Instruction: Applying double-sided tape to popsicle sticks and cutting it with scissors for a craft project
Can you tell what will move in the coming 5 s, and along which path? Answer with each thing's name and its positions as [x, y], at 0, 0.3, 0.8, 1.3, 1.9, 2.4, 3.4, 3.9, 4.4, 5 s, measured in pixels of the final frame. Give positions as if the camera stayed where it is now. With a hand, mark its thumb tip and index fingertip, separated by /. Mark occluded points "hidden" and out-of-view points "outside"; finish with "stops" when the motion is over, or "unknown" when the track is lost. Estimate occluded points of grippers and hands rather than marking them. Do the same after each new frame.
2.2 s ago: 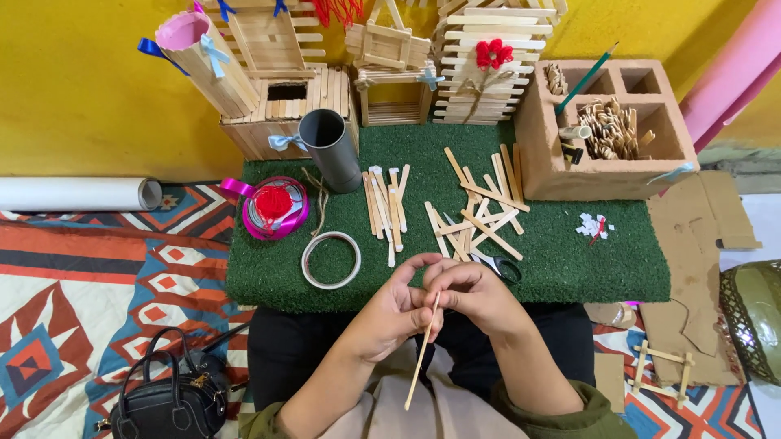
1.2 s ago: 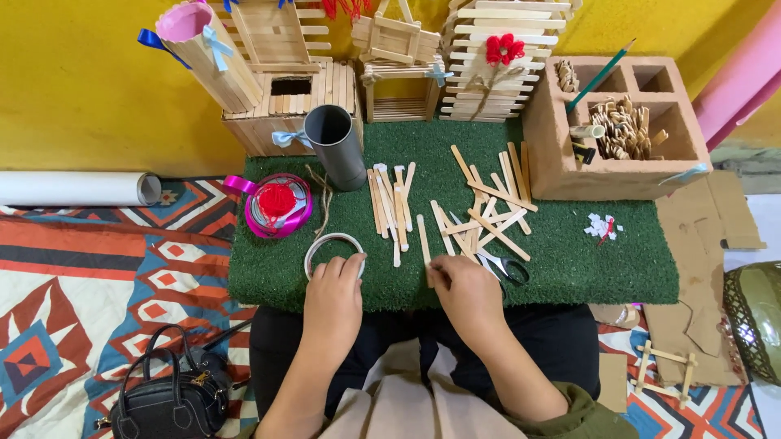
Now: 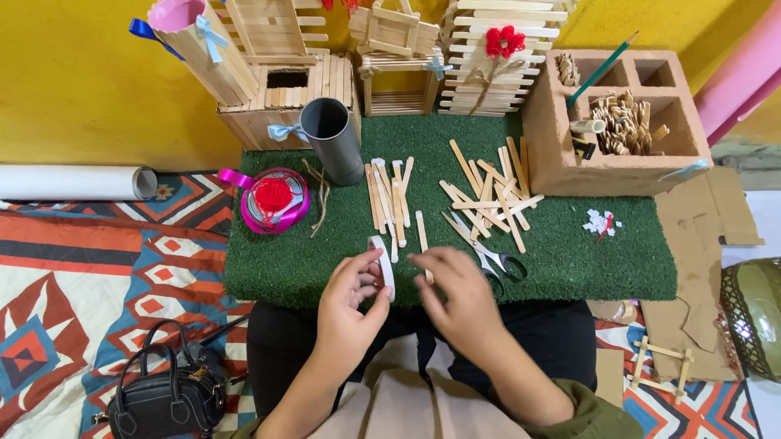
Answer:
white double-sided tape roll: [382, 267] [378, 260] [372, 263] [369, 260] [390, 271] [403, 281] [406, 297] [407, 314] [323, 245] [338, 254]
black-handled scissors: [484, 252] [484, 252] [484, 251] [495, 270] [438, 288] [431, 297] [450, 257] [430, 241] stops
wooden popsicle stick: [423, 244] [423, 244] [423, 244] [423, 244] [423, 244] [423, 244] [423, 244] [423, 244] [427, 244] [395, 265]
left hand: [389, 296]/[382, 254] [393, 297]/[395, 263] [381, 290]/[382, 279] [372, 285]/[373, 274] [389, 292]/[393, 271] [398, 306]/[410, 282] [394, 309]/[391, 270] [406, 315]/[408, 277] [350, 279]/[358, 241] [417, 284]/[417, 276]
right hand: [421, 282]/[412, 260] [405, 294]/[401, 274] [499, 280]/[502, 254] [529, 295]/[515, 269] [464, 322]/[458, 277] [469, 324]/[449, 287] [468, 292]/[467, 266] [416, 282]/[418, 273] [440, 274]/[448, 252] [424, 290]/[427, 282]

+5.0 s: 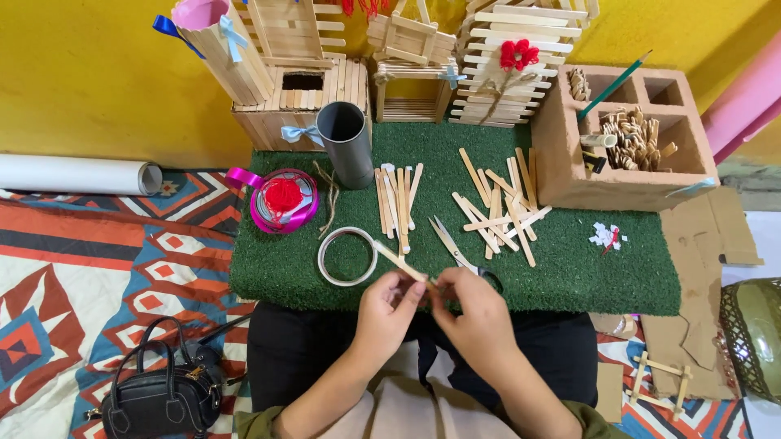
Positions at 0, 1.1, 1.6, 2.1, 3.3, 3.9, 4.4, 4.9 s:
white double-sided tape roll: [347, 256] [347, 256] [347, 256] [347, 256] [345, 244] [370, 256] [377, 276] [408, 282]
black-handled scissors: [461, 257] [461, 257] [461, 257] [461, 257] hidden [459, 251] [502, 288] [455, 305]
wooden popsicle stick: [404, 266] [411, 266] [419, 261] [390, 248] [404, 197] stops
left hand: [424, 286]/[424, 278] [419, 290]/[423, 288] [426, 304]/[432, 287] [410, 283]/[407, 271] [365, 269]/[374, 242] [372, 277]/[374, 256] [377, 288]/[376, 268] [405, 304]/[413, 283]
right hand: [432, 293]/[436, 285] [431, 302]/[438, 300] [434, 306]/[437, 302] [421, 293]/[416, 285] [427, 226]/[426, 222] [480, 286]/[484, 262] [533, 318]/[515, 284] [486, 333]/[465, 295]

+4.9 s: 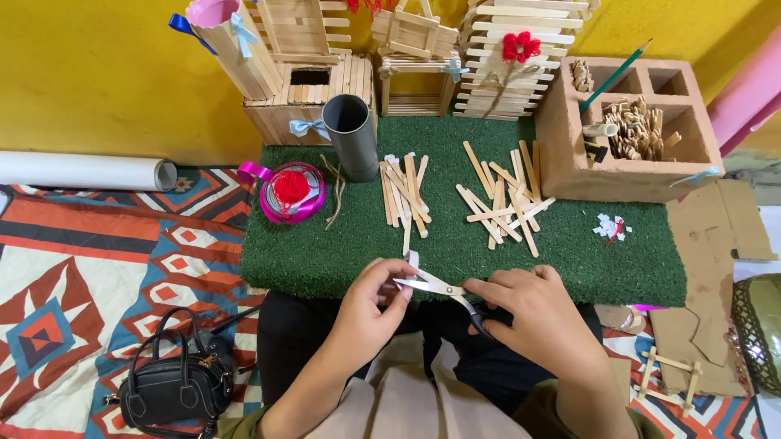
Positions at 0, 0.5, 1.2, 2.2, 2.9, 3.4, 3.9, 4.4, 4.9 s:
white double-sided tape roll: [409, 273] [415, 280] [406, 279] [348, 251] stops
black-handled scissors: [454, 293] [455, 300] [462, 251] [456, 246] stops
wooden popsicle stick: [493, 215] [493, 215] [493, 215] [491, 224] [435, 265] [412, 273] [400, 266] [408, 270] [409, 268]
left hand: [407, 296]/[415, 276] [414, 306]/[424, 291] [404, 300]/[404, 274] [371, 270]/[384, 236] [404, 273]/[406, 267] [417, 275]/[409, 262] [397, 265]/[388, 248] [408, 276]/[398, 255] [413, 276]/[407, 262]
right hand: [487, 324]/[466, 287] [491, 322]/[467, 297] [459, 285]/[482, 272] [483, 230]/[482, 208] [473, 260]/[519, 234] [450, 274]/[483, 249] [453, 278]/[447, 282] [438, 305]/[438, 301] [429, 294]/[434, 294]

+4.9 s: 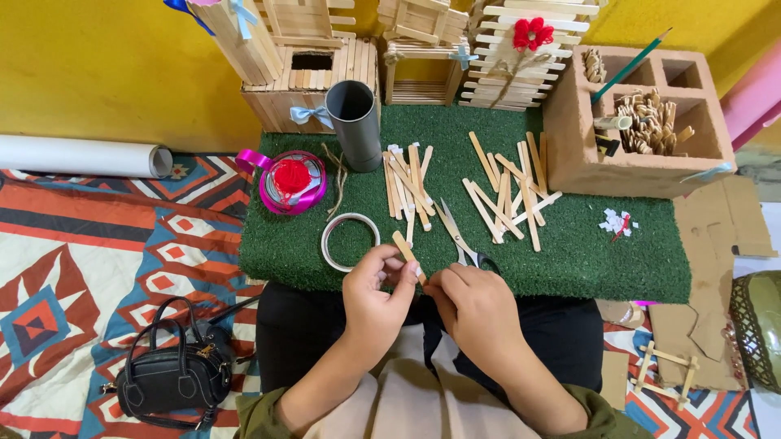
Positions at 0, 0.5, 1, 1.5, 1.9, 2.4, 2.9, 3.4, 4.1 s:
wooden popsicle stick: [411, 261] [417, 258] [409, 248] [418, 248] [414, 248] [416, 253] [421, 256] [429, 252] [470, 217]
left hand: [415, 269]/[409, 254] [417, 265]/[411, 250] [422, 275]/[416, 271] [432, 274]/[428, 271] [431, 273]/[425, 270] [433, 276]/[427, 274] [435, 277]/[430, 273] [434, 275]/[432, 272] [398, 266]/[388, 231]
right hand: [431, 288]/[437, 288] [438, 299]/[441, 295] [449, 281]/[448, 278] [448, 280]/[446, 276] [452, 284]/[446, 278] [449, 282]/[447, 277] [449, 277]/[452, 273] [442, 299]/[442, 292] [487, 250]/[494, 240]

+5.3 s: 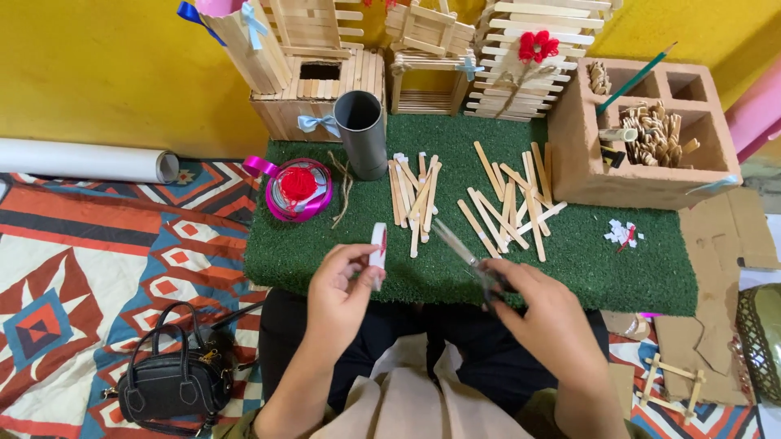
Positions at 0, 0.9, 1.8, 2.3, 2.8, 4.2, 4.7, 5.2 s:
white double-sided tape roll: [378, 255] [413, 289] [432, 308] [364, 255] [362, 248] stops
black-handled scissors: [476, 266] [446, 306] [482, 251] stops
wooden popsicle stick: [478, 229] [478, 229] [478, 229] [479, 230] [480, 234] [494, 291] [505, 260] [465, 295]
left hand: [377, 273]/[377, 251] [407, 319]/[419, 291] [428, 320]/[428, 273] [384, 285]/[392, 238] [422, 278]/[420, 246] [511, 323]/[510, 250] [481, 261]/[452, 213] [464, 286]/[459, 250]
right hand: [497, 308]/[486, 264] [473, 344]/[464, 299] [437, 284]/[439, 276] [498, 257]/[504, 249] [502, 266]/[511, 250] [509, 305]/[511, 252] [532, 308]/[575, 249] [492, 275]/[491, 276]

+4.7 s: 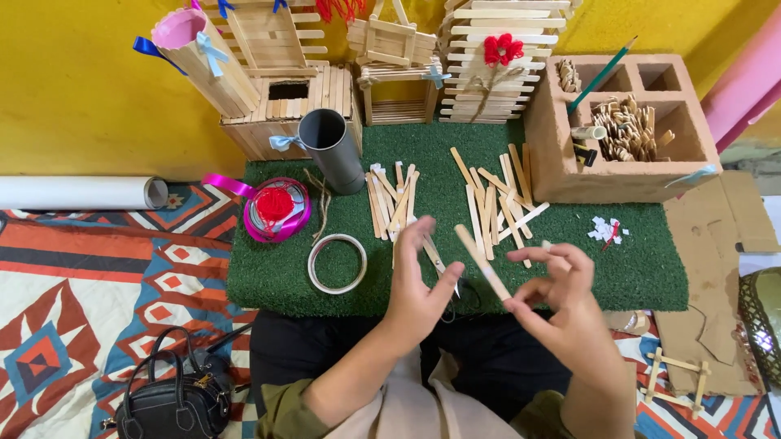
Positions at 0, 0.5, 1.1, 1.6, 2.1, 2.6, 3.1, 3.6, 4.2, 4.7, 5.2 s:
white double-sided tape roll: [337, 263] [337, 263] [337, 263] [337, 263] [337, 263] [337, 263] [337, 263] [332, 253] [348, 251] [351, 258] [351, 258]
wooden popsicle stick: [483, 263] [445, 301] [445, 318] [441, 307] [448, 359] [400, 286] [418, 242] [407, 225] [407, 225] hidden hidden
wooden popsicle stick: [475, 218] [475, 218] [475, 218] [475, 218] [475, 218] [475, 218] [475, 218] [475, 218] [491, 222] [410, 287] [465, 247]
wooden popsicle stick: [484, 223] [484, 223] [484, 223] [484, 223] [484, 223] [484, 223] [484, 223] [484, 223] [495, 226] [406, 285] [387, 290]
left hand: [459, 266]/[427, 220] [444, 292]/[436, 256] [447, 309]/[448, 280] [443, 307]/[448, 277] [454, 334]/[449, 271] [389, 274]/[383, 249] [361, 276]/[318, 230] [353, 280]/[361, 256] [366, 282]/[374, 251] [418, 290]/[424, 276] [398, 282]/[401, 263]
right hand: [513, 309]/[550, 248] [470, 279]/[469, 280] [455, 287]/[455, 286] [453, 286]/[458, 283] [460, 308]/[457, 307] [428, 324]/[423, 318] [429, 260]/[425, 243] [473, 241]/[488, 220] [520, 250]/[523, 240] [451, 299]/[445, 293] [490, 276]/[494, 273]

